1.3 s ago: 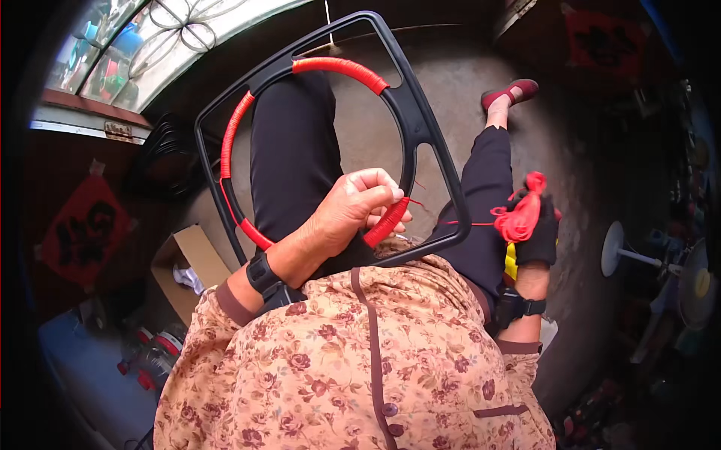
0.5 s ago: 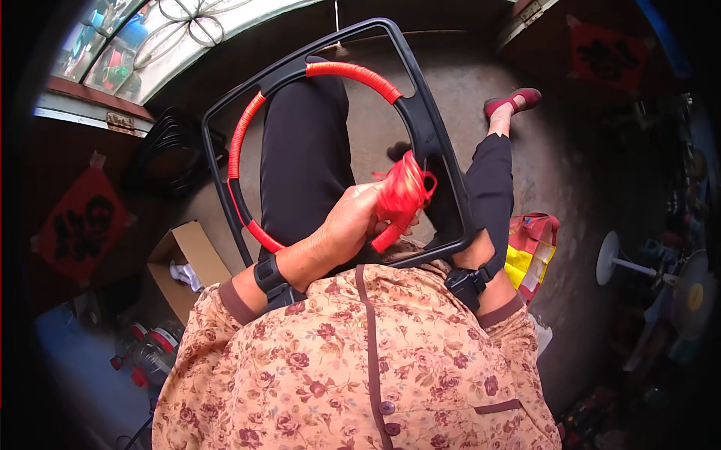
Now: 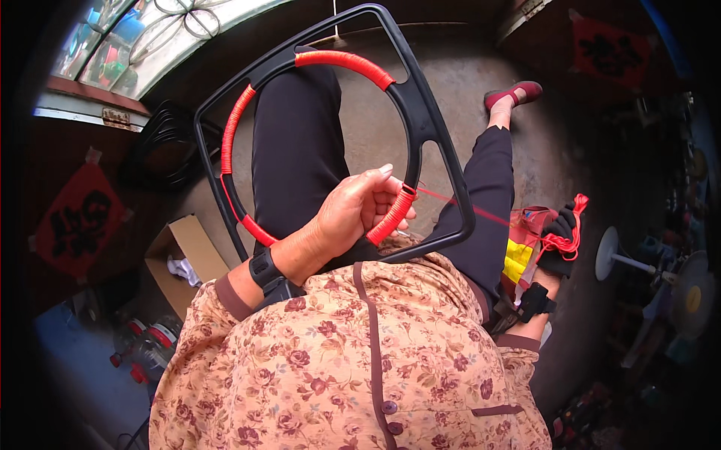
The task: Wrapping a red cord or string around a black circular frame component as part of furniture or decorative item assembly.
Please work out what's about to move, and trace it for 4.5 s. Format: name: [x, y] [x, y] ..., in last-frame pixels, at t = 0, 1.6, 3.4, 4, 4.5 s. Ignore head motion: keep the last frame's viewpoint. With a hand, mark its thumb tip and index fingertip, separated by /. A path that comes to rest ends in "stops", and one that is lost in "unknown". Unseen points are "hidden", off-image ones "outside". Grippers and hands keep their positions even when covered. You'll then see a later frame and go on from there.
bundle of red cord: [569, 228] [543, 209] [555, 234] [411, 188] [401, 180]
left hand: [381, 163]/[406, 191] [386, 172]/[410, 197] [406, 181]/[414, 195] [418, 198]/[416, 198] [390, 175]/[414, 194]
right hand: [585, 219]/[574, 203] [557, 191]/[545, 173] [559, 225]/[559, 206] [433, 194]/[420, 160] [439, 168]/[433, 145]

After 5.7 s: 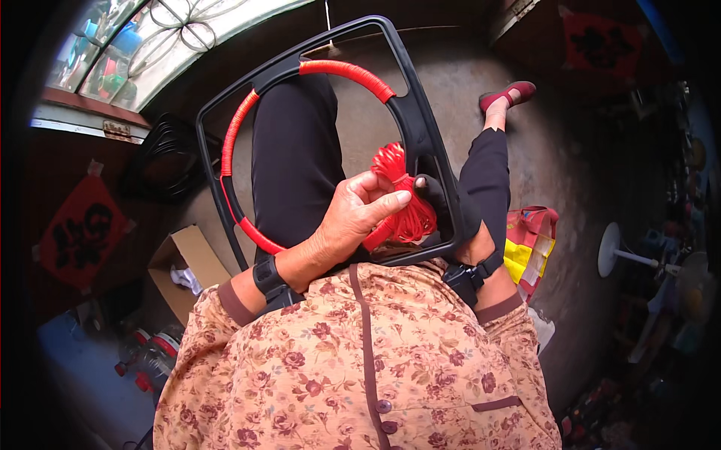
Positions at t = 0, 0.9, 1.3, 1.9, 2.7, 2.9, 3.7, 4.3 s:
black plastic frame with red-wrapped ring: [320, 160] [318, 156] [316, 159] [307, 161] [278, 175] [280, 182] [278, 169] [284, 169]
bundle of red cord: [403, 193] [498, 221] [516, 217] [538, 184] [409, 194] [378, 192] [525, 180] [407, 211]
left hand: [401, 193]/[401, 195] [399, 183]/[413, 195] [400, 183]/[404, 196] [399, 192]/[401, 197] [377, 181]/[379, 187] [375, 193]/[383, 180] [348, 170]/[374, 188] [373, 188]/[373, 192]
right hand: [424, 185]/[410, 154] [516, 200]/[501, 203] [537, 198]/[522, 199] [543, 172]/[537, 154] [410, 211]/[400, 198] [407, 166]/[394, 162] [542, 159]/[517, 137] [421, 210]/[409, 182]

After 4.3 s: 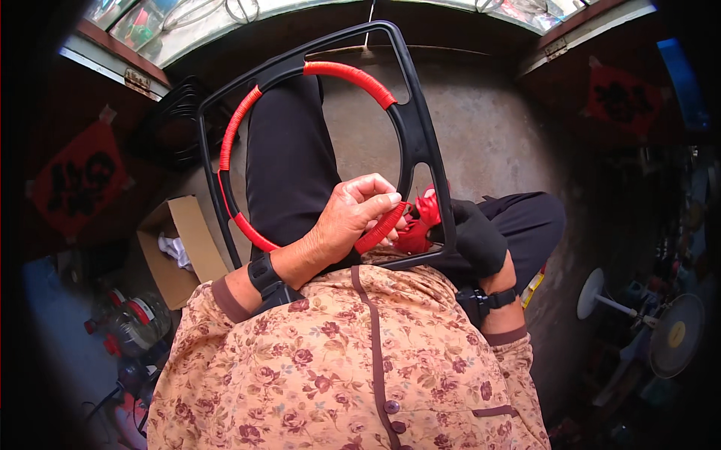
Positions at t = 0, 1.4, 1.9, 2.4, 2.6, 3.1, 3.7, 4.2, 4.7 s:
black plastic frame with red-wrapped ring: [313, 159] [316, 158] [316, 157] [314, 157] [310, 156] [309, 156] [303, 155] [302, 157] [329, 164]
bundle of red cord: [419, 223] [464, 151] [515, 203] [496, 199] [507, 200] [441, 185] [553, 204] [486, 208] [431, 221]
left hand: [395, 195]/[394, 198] [376, 170]/[405, 199] [406, 197]/[408, 207] [400, 193]/[406, 205] [398, 190]/[405, 203] [396, 191]/[405, 204] [390, 189]/[392, 194] [390, 187]/[393, 192] [416, 211]/[415, 212]
right hand: [434, 224]/[425, 196] [485, 152]/[465, 148] [546, 200]/[530, 190] [530, 180]/[514, 177] [542, 189]/[524, 182] [471, 157]/[456, 164] [549, 188]/[536, 184] [509, 202]/[504, 179] [434, 227]/[429, 190]

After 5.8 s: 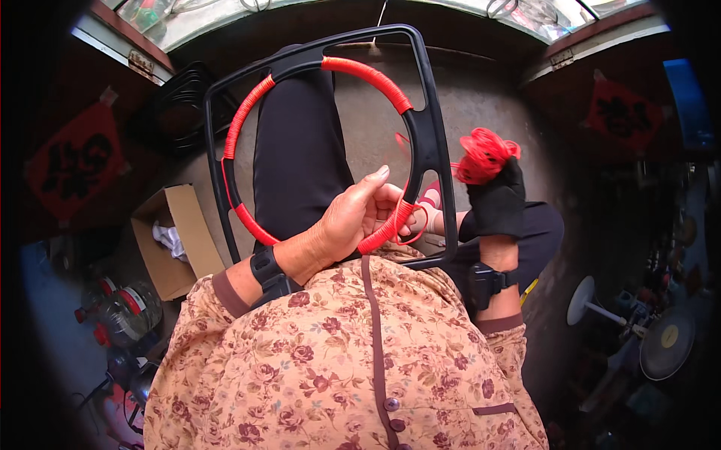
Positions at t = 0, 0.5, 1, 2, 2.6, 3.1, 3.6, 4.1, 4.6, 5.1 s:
bundle of red cord: [484, 155] [568, 238] [417, 213] [547, 214] [474, 226] [410, 198] [405, 158] [547, 236] [505, 226] [409, 201]
left hand: [381, 169]/[409, 205] [404, 193]/[405, 197] [408, 203]/[406, 201] [383, 176]/[407, 201] [402, 194]/[402, 196] [416, 203]/[420, 186] [389, 179]/[410, 198] [401, 182]/[409, 194] [403, 187]/[404, 192] [418, 207]/[419, 195]
right hand: [503, 158]/[489, 143] [579, 236]/[568, 225] [421, 209]/[406, 185] [507, 213]/[493, 196] [495, 220]/[486, 199] [425, 194]/[407, 167] [438, 173]/[424, 151] [521, 228]/[511, 211] [516, 217]/[507, 205] [423, 200]/[410, 169]

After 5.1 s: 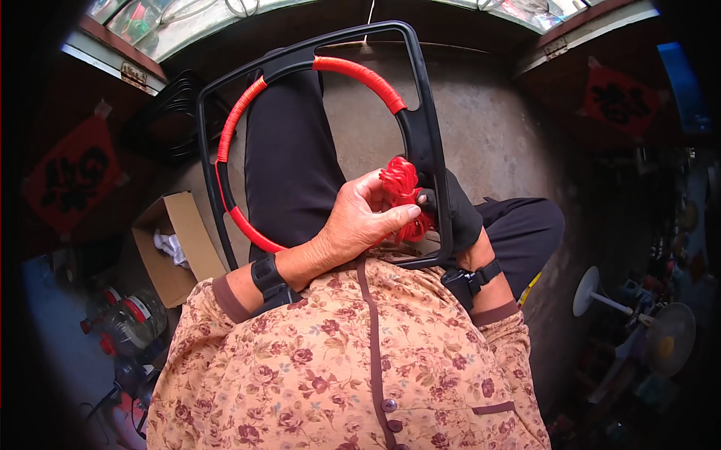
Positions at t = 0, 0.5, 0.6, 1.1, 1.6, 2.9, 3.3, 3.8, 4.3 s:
bundle of red cord: [404, 198] [395, 192] [452, 141] [525, 225] [450, 227] [523, 153] [478, 179] [404, 221] [570, 235]
left hand: [414, 204]/[414, 192] [377, 167]/[404, 189] [376, 163]/[406, 192] [403, 188]/[406, 193] [403, 190]/[405, 196] [405, 196]/[404, 197] [401, 195]/[397, 187] [402, 185]/[407, 188] [400, 193]/[405, 197]
right hand: [419, 197]/[404, 166] [430, 157]/[407, 149] [467, 146]/[447, 137] [544, 206]/[531, 198] [466, 224]/[453, 214] [532, 144]/[530, 130] [394, 153]/[386, 147] [430, 225]/[417, 200] [581, 228]/[568, 199]

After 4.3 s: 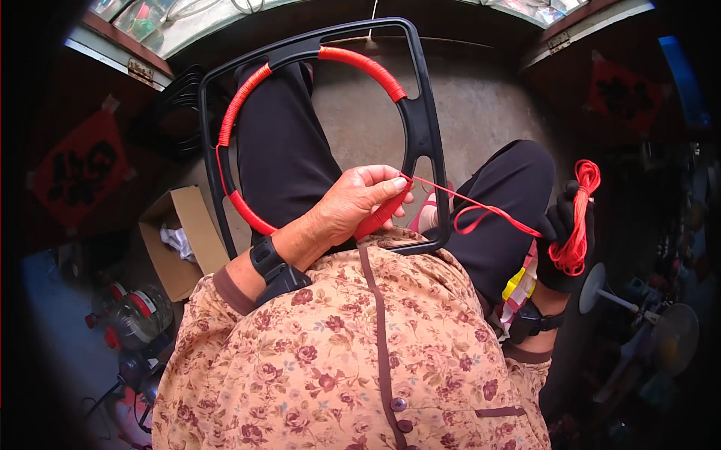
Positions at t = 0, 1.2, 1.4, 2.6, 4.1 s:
bundle of red cord: [576, 220] [415, 197] [405, 206] [592, 216] [516, 204]
right hand: [587, 214]/[572, 185] [440, 185]/[427, 157] [431, 208]/[423, 186] [603, 213]/[597, 200] [538, 202]/[525, 173]

